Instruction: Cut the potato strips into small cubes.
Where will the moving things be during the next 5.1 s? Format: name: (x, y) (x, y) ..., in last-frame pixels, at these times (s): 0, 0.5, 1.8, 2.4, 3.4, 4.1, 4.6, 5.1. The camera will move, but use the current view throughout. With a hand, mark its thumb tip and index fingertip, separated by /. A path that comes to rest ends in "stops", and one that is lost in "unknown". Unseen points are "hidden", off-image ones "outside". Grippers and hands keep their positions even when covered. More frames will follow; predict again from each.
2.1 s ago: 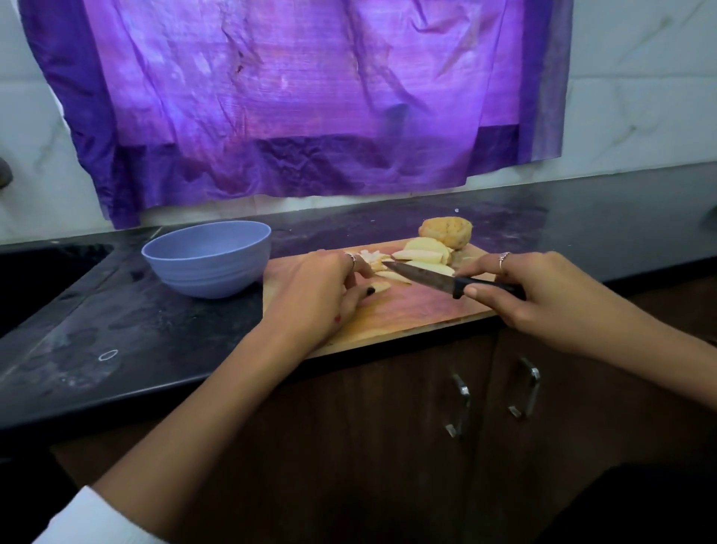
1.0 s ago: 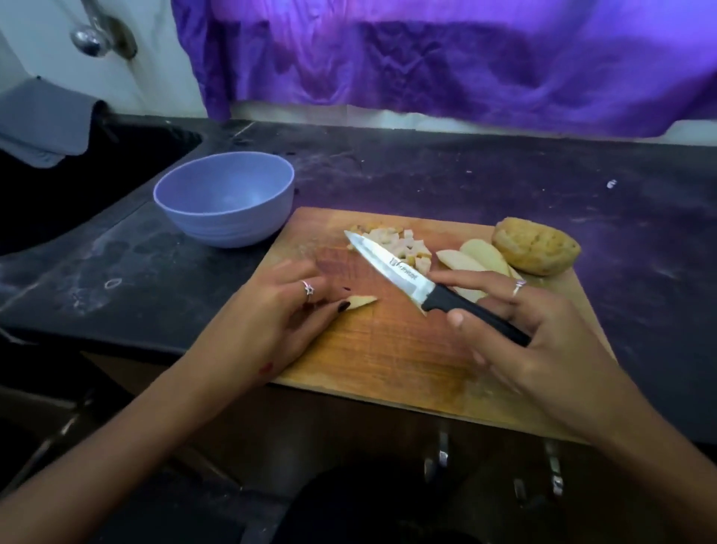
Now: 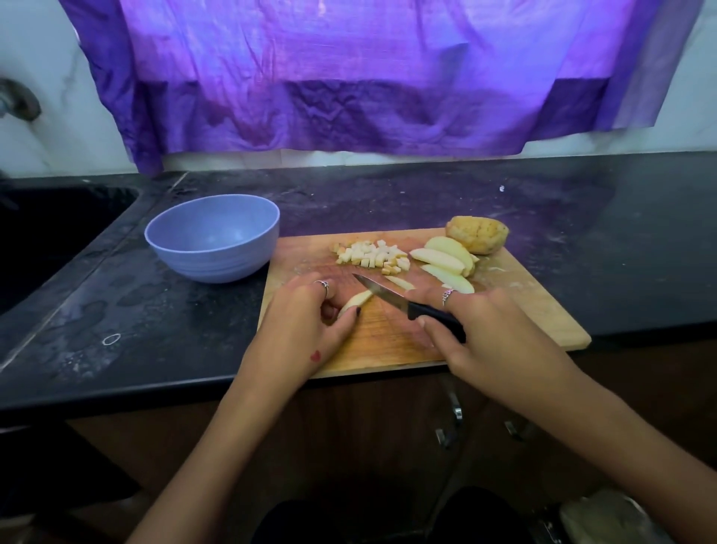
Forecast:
black-handled paring knife: (406, 306) (394, 310) (402, 319) (396, 317) (388, 316) (382, 320) (391, 325) (382, 321)
right hand: (412, 312)/(393, 278) (397, 309)/(375, 279) (409, 322)/(389, 294) (400, 322)/(385, 289) (391, 317)/(384, 293) (391, 328)/(377, 302) (397, 332)/(391, 299) (386, 323)/(373, 296)

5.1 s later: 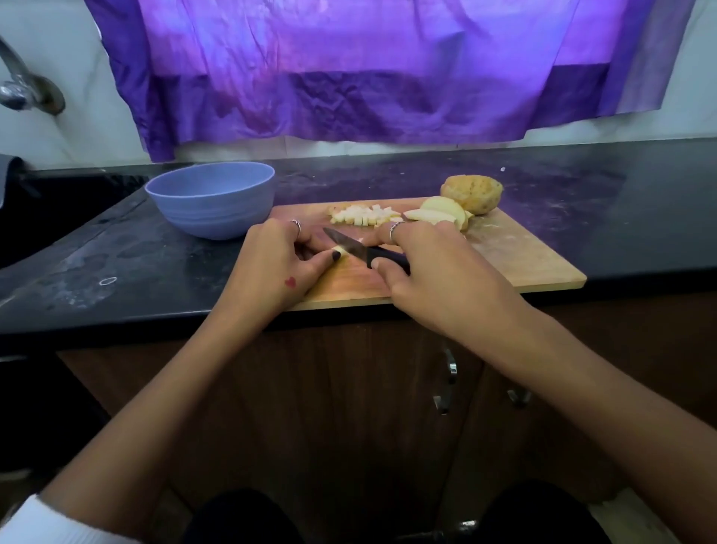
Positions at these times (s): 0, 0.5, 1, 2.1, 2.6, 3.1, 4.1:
black-handled paring knife: (366, 254) (361, 252) (381, 240) (354, 257) (356, 258) (341, 256) (342, 257)
left hand: (338, 247)/(328, 249) (338, 248)/(332, 250) (338, 247)/(329, 251) (333, 249)/(331, 250) (326, 256)/(333, 254) (327, 252)/(327, 252) (321, 255)/(326, 257)
right hand: (369, 252)/(358, 232) (362, 252)/(352, 234) (387, 246)/(371, 223) (356, 260)/(349, 244) (358, 261)/(349, 235) (346, 262)/(336, 238) (339, 257)/(335, 232)

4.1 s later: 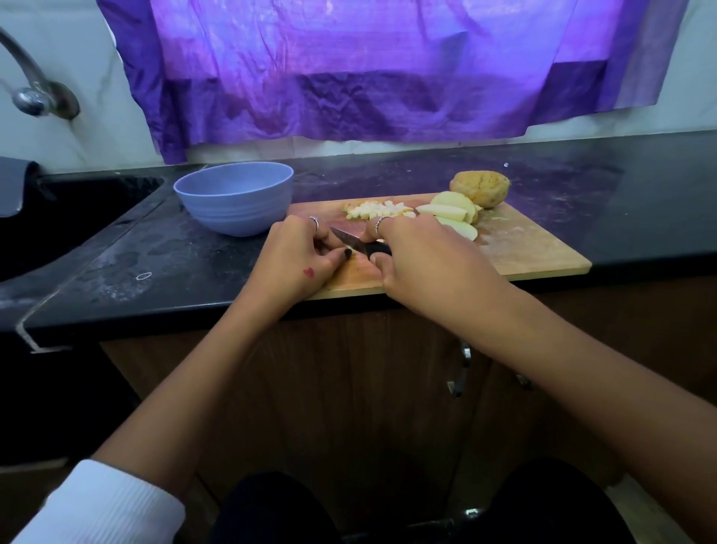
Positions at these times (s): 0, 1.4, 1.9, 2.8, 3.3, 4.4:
black-handled paring knife: (365, 248) (492, 239) (486, 232) (494, 229) (465, 244) (458, 245)
left hand: (342, 247)/(346, 249) (411, 236)/(391, 212) (362, 215)/(377, 208) (408, 232)/(403, 230) (408, 232)/(401, 233) (401, 229)/(400, 227)
right hand: (364, 247)/(358, 224) (504, 247)/(499, 234) (500, 241)/(491, 227) (508, 241)/(490, 204) (474, 247)/(457, 218) (457, 250)/(447, 218)

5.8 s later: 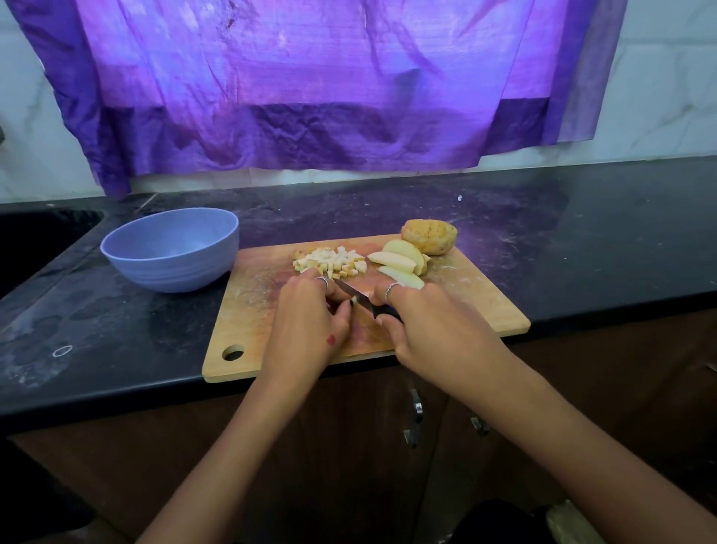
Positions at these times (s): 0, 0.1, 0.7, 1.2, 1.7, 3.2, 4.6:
black-handled paring knife: (373, 308) (373, 309) (383, 322) (380, 327) (358, 313) (363, 284) (447, 238)
left hand: (345, 296)/(352, 298) (345, 298)/(352, 301) (341, 296)/(345, 296) (344, 289)/(342, 289) (305, 263)/(314, 255) (267, 269)/(285, 243) (443, 290)/(402, 282)
right hand: (370, 304)/(363, 287) (373, 307)/(366, 291) (380, 318)/(369, 294) (383, 318)/(362, 290) (357, 314)/(355, 294) (368, 294)/(371, 274) (462, 251)/(460, 254)

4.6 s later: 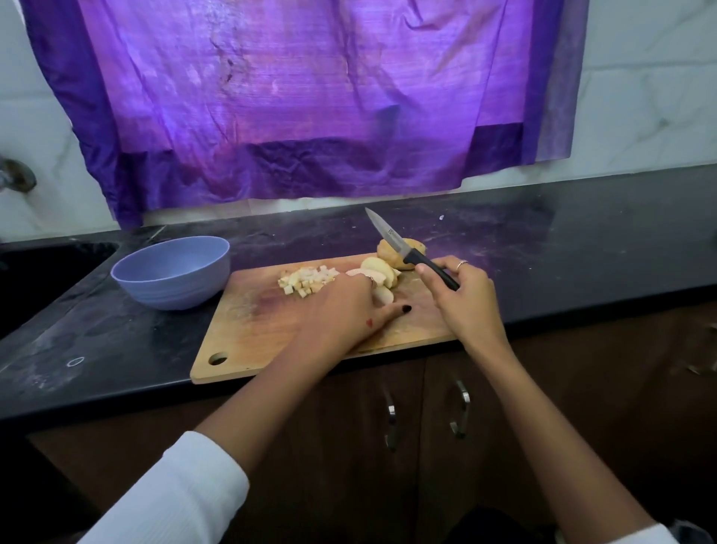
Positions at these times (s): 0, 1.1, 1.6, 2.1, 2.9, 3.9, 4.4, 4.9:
black-handled paring knife: (408, 254) (407, 254) (382, 279) (359, 296) (324, 318) (310, 311) (337, 337) (316, 330)
potato slice: (382, 294) (320, 292) (281, 311) (293, 325) (301, 321) (308, 325) (300, 319) (298, 319)
left hand: (407, 300)/(374, 295) (303, 268)/(323, 279) (272, 295)/(272, 292) (298, 306)/(297, 294) (314, 320)/(299, 304) (301, 315)/(301, 321) (303, 319)/(301, 317) (298, 319)/(299, 325)
right hand: (419, 265)/(422, 267) (420, 267)/(422, 264) (393, 290)/(395, 286) (370, 304)/(361, 273) (328, 312)/(324, 306) (309, 305)/(306, 295) (338, 332)/(325, 321) (328, 339)/(303, 309)

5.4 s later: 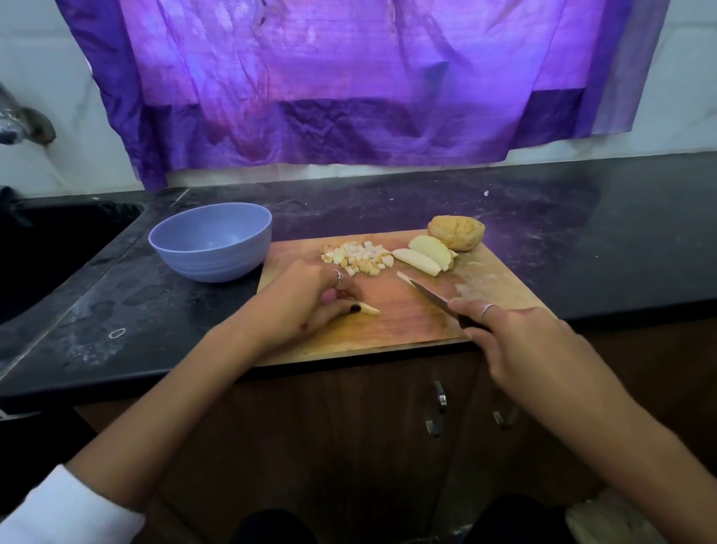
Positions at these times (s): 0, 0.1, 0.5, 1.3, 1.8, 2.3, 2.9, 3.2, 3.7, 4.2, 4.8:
black-handled paring knife: (451, 311) (450, 303) (400, 312) (387, 307) (401, 307) (388, 306) (381, 311) (411, 301) (382, 311) (369, 314) (365, 316)
potato slice: (363, 307) (364, 307) (354, 306) (352, 305) (354, 301) (349, 304) (349, 305) (347, 299) (341, 304) (340, 303) (336, 306)
left hand: (359, 305)/(368, 300) (360, 303)/(365, 297) (348, 304)/(340, 298) (348, 311)/(340, 317) (355, 305)/(341, 314) (349, 309)/(342, 315) (351, 307)/(343, 319) (351, 295)/(336, 302) (338, 304)/(333, 308) stops
right hand: (459, 315)/(437, 277) (457, 313)/(435, 272) (405, 319)/(387, 283) (388, 308)/(366, 279) (412, 315)/(386, 296) (394, 306)/(368, 289) (383, 313)/(360, 293) (414, 299)/(395, 273) (385, 306)/(380, 294) (370, 308)/(357, 292) (363, 316)/(352, 297)

